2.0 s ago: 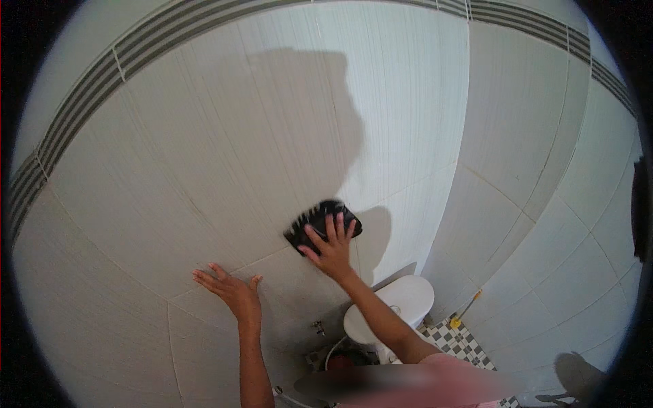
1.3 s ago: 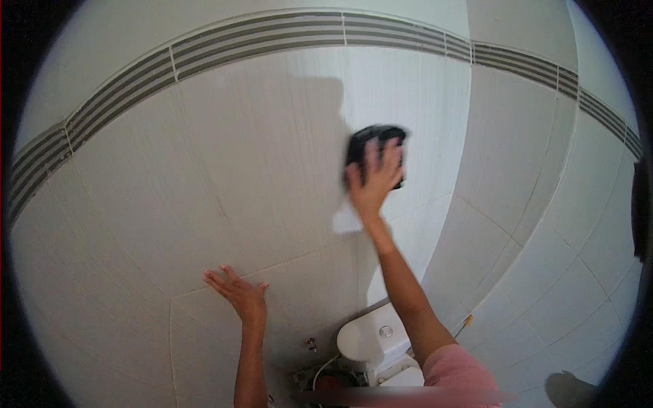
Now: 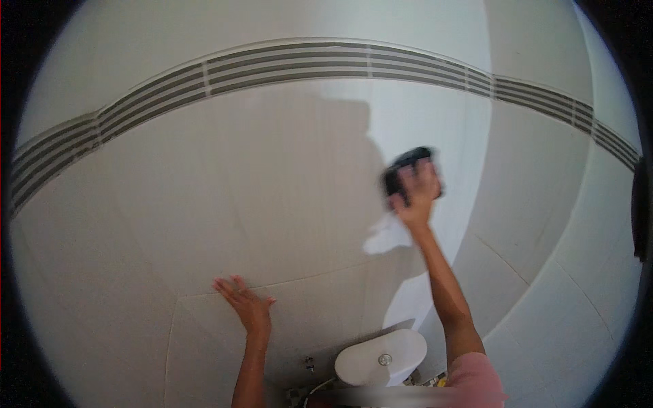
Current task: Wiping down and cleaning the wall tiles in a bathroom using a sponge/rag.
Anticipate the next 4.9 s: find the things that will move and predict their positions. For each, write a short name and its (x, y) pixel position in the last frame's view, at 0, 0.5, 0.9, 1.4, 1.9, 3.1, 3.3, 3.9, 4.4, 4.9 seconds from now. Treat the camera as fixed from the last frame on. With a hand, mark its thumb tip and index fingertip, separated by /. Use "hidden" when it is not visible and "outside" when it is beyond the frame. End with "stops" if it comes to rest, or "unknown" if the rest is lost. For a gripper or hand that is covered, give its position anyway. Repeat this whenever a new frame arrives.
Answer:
black cleaning rag: (412, 177) (262, 147) (290, 232) (352, 243) (52, 305) outside (173, 335) (60, 285) (174, 308) outside
left hand: (275, 299)/(232, 276) (276, 299)/(233, 275) (240, 309)/(218, 292) (177, 378)/(151, 371) unknown
right hand: (391, 197)/(401, 171) (239, 176)/(243, 139) (283, 254)/(272, 235) (353, 246)/(358, 232) (57, 324)/(36, 281) outside (162, 340)/(175, 319) (55, 305)/(49, 259) (166, 306)/(176, 289) outside

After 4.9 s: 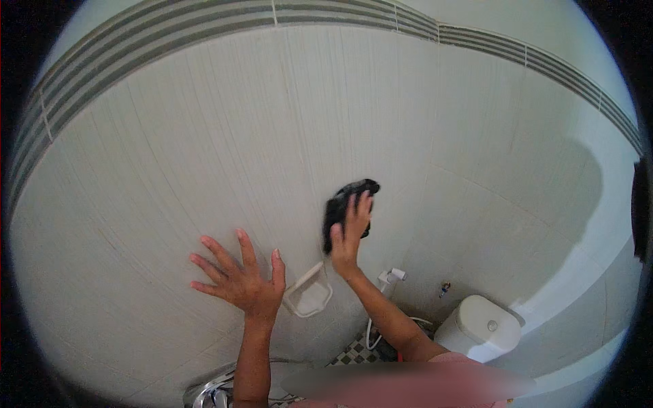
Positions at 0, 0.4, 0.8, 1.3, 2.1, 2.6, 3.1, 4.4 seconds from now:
black cleaning rag: (349, 213) (394, 188) (372, 267) (354, 258) (378, 205) (384, 254) (401, 247) (361, 84)
right hand: (337, 226)/(355, 200) (386, 192)/(401, 176) (377, 253)/(385, 255) (345, 263)/(366, 247) (370, 210)/(391, 194) (385, 245)/(394, 246) (408, 230)/(404, 234) (332, 73)/(364, 54)

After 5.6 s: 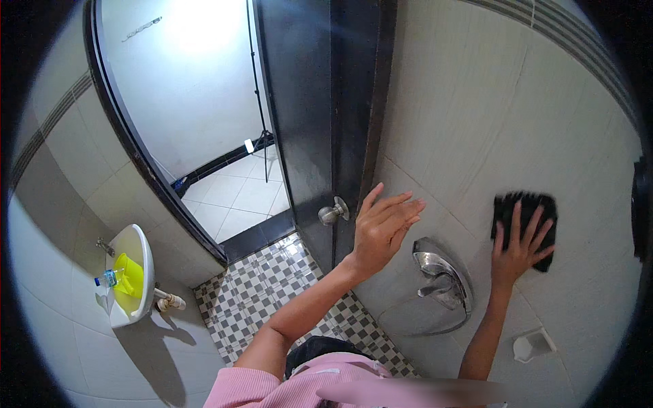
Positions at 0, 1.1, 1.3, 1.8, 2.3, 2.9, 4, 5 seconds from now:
black cleaning rag: (524, 230) (565, 279) (596, 323) (543, 239) hidden (552, 296) hidden hidden
left hand: (414, 217)/(420, 206) (386, 205)/(369, 224) (389, 201)/(371, 222) (444, 220)/(438, 227) (502, 212)/(515, 175) (518, 214)/(520, 174) stops
right hand: (507, 224)/(522, 206) (550, 266)/(574, 259) (597, 307)/(614, 314) (522, 232)/(546, 215) unknown

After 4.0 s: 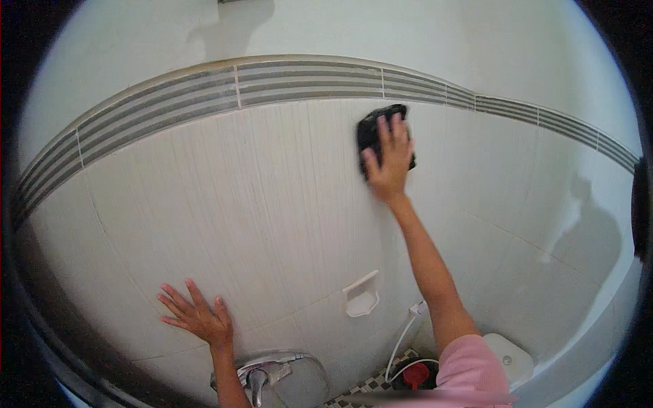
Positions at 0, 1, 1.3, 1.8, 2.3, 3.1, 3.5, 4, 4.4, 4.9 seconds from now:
black cleaning rag: (385, 141) (418, 126) (453, 167) (354, 221) (418, 255) (335, 273) (242, 232) (308, 237) (146, 194) (280, 223)
right hand: (362, 154)/(379, 123) (406, 128)/(418, 108) (452, 157)/(461, 156) (342, 237)/(348, 209) (418, 245)/(428, 243) (321, 289)/(327, 265) (223, 264)/(223, 229) (281, 256)/(293, 221) (127, 233)/(113, 191) (248, 235)/(262, 199)

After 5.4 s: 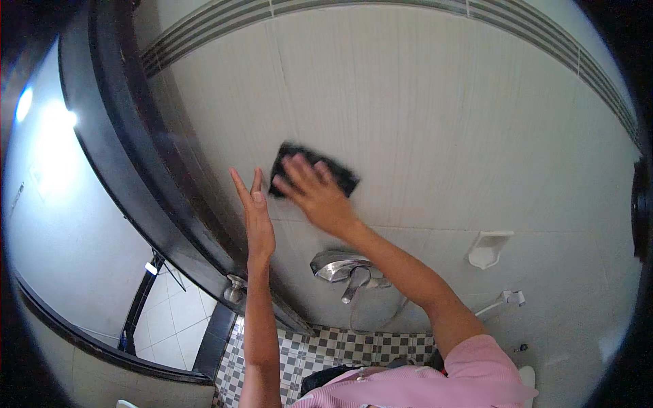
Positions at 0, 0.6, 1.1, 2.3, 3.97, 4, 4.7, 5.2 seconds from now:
black cleaning rag: (311, 174) (461, 217) (323, 210) (476, 275) (498, 264) (507, 260) (515, 266) (527, 277)
left hand: (258, 192)/(234, 170) (281, 194)/(248, 165) (284, 190)/(252, 167) (405, 204)/(370, 164) (435, 236)/(417, 195) (436, 237)/(418, 196) (460, 240)/(455, 207) (514, 224)/(510, 192)
right hand: (304, 200)/(284, 179) (438, 223)/(444, 207) (322, 228)/(301, 211) (470, 270)/(488, 265) (492, 263)/(502, 265) (502, 259)/(513, 259) (517, 261)/(525, 265) (536, 271)/(536, 276)

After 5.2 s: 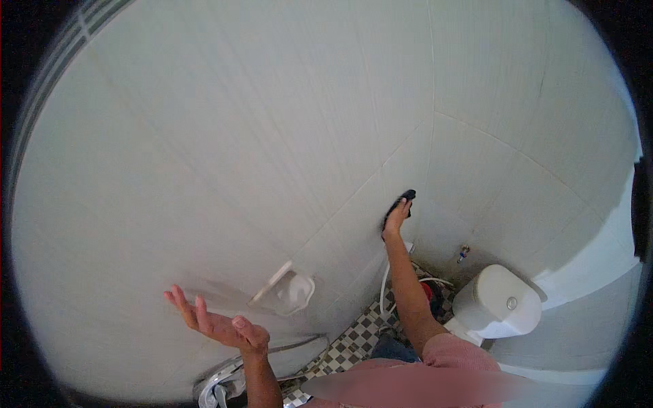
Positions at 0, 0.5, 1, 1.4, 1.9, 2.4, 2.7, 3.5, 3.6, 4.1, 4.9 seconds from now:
black cleaning rag: (400, 209) (423, 171) (415, 11) (366, 89) (394, 61) (400, 2) (193, 34) (266, 76) (142, 118) (106, 304) (210, 290)
left hand: (234, 319)/(194, 295) (251, 285)/(181, 279) (250, 275)/(180, 271) unknown
right hand: (404, 197)/(411, 195) (427, 160)/(430, 160) outside (357, 99)/(360, 68) (379, 66)/(391, 42) outside (167, 78)/(151, 26) (228, 62)/(263, 18) (119, 128)/(118, 71) (123, 329)/(94, 325) (207, 298)/(196, 280)

